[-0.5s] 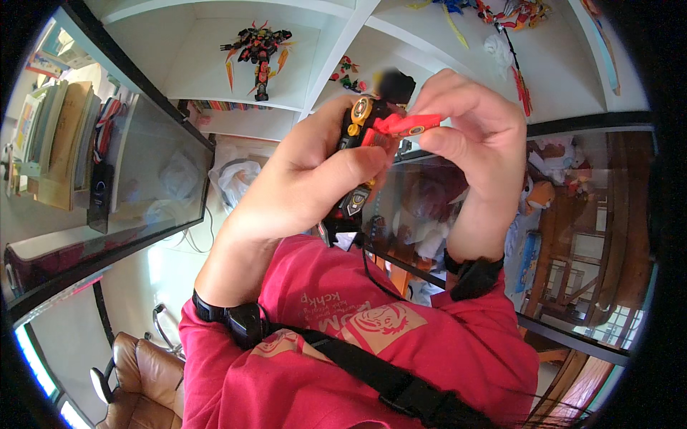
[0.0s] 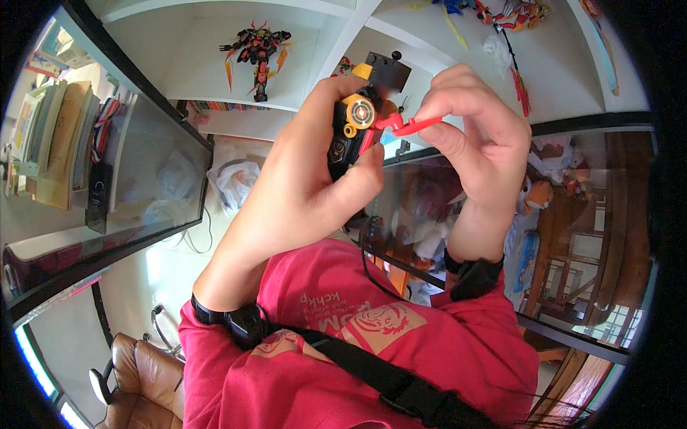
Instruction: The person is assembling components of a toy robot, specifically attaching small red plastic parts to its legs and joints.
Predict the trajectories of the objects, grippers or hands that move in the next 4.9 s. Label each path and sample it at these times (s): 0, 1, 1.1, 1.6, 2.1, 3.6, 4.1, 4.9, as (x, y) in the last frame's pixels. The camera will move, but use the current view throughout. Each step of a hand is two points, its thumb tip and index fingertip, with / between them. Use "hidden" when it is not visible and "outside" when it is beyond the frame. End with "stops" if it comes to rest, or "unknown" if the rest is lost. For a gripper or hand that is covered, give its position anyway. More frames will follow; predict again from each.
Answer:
black and gold toy robot body: (355, 134) (359, 126) (343, 126) (342, 126) (361, 126) (374, 132) (358, 130) (362, 160)
small red plastic part: (414, 125) (395, 131) (388, 118) (378, 107) (414, 126) (409, 150) (417, 152) (413, 155)
left hand: (378, 155)/(370, 92) (367, 143)/(359, 100) (367, 131)/(358, 103) (368, 122)/(364, 105) (382, 136)/(362, 99) (368, 146)/(376, 103) (349, 141)/(365, 98) (359, 140)/(382, 112)
right hand: (419, 132)/(424, 114) (390, 142)/(394, 118) (389, 134)/(395, 107) (393, 109)/(388, 99) (421, 125)/(417, 116) (408, 159)/(431, 136) (418, 172)/(437, 155) (415, 159)/(437, 142)

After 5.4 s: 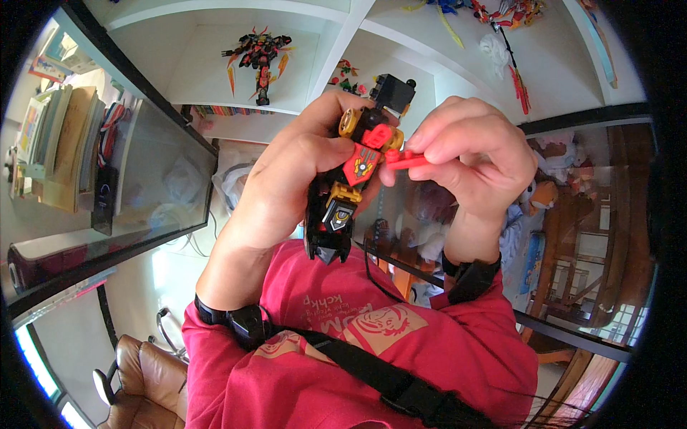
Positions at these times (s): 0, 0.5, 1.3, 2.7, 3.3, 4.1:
black and gold toy robot body: (352, 172) (359, 147) (366, 146) (356, 124) (359, 167) (336, 167)
small red plastic part: (408, 161) (409, 159) (416, 157) (394, 116) (383, 118) (350, 132)
left hand: (339, 148)/(380, 127) (366, 168)/(365, 116) (389, 169)/(370, 109) (373, 134)/(362, 101) (361, 138)/(382, 138) (347, 152)/(350, 141)
right hand: (407, 166)/(431, 146) (410, 163)/(432, 144) (403, 171)/(402, 136) (386, 126)/(386, 111) (397, 114)/(385, 123) (350, 141)/(350, 143)

